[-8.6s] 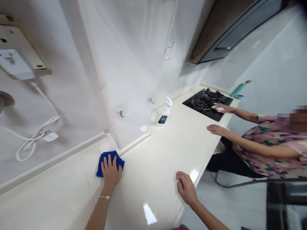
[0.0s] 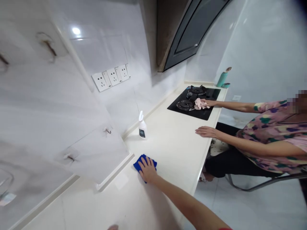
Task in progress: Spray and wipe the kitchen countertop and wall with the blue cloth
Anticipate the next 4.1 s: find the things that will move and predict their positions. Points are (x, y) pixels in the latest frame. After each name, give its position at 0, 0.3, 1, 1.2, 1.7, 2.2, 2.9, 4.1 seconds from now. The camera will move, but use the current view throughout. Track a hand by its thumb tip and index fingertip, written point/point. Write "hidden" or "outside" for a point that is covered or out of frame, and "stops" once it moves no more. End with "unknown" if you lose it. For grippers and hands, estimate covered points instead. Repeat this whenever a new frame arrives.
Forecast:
blue cloth: (145, 166) (133, 212) (121, 218) outside (86, 197) (82, 183) (133, 222) outside
right hand: (138, 172)/(138, 163) (131, 218)/(127, 203) (177, 197)/(169, 186) (176, 198)/(170, 187) (176, 200)/(170, 188) (177, 199)/(172, 188) (175, 201)/(172, 189) (176, 202)/(172, 190)

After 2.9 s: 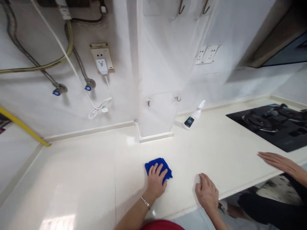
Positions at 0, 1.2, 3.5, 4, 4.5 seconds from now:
blue cloth: (158, 170) (71, 188) hidden (84, 163) (121, 161)
left hand: (163, 181)/(166, 170) (82, 182)/(75, 179) unknown

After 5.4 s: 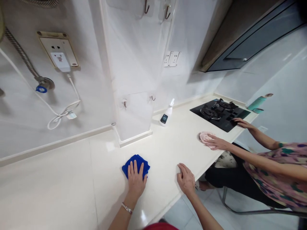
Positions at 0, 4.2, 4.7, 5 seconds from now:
blue cloth: (136, 167) outside (110, 171) (121, 182)
left hand: (145, 175)/(143, 163) outside (121, 179)/(114, 165) (128, 195)/(125, 179)

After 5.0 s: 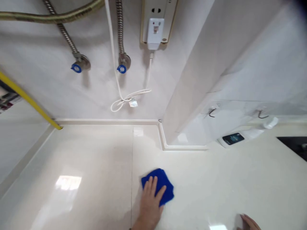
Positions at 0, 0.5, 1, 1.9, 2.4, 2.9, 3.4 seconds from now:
blue cloth: (158, 186) (98, 143) (152, 129) (173, 183) (183, 184) (192, 185) (201, 186)
left hand: (162, 203)/(165, 187) (107, 143)/(100, 139) (159, 136)/(157, 127) (171, 196)/(178, 185) unknown

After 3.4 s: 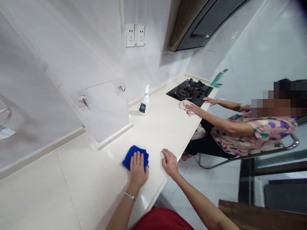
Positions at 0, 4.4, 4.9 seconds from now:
blue cloth: (136, 158) (121, 160) (176, 148)
right hand: (165, 159)/(161, 152) (113, 169)/(113, 155) (170, 151)/(168, 142)

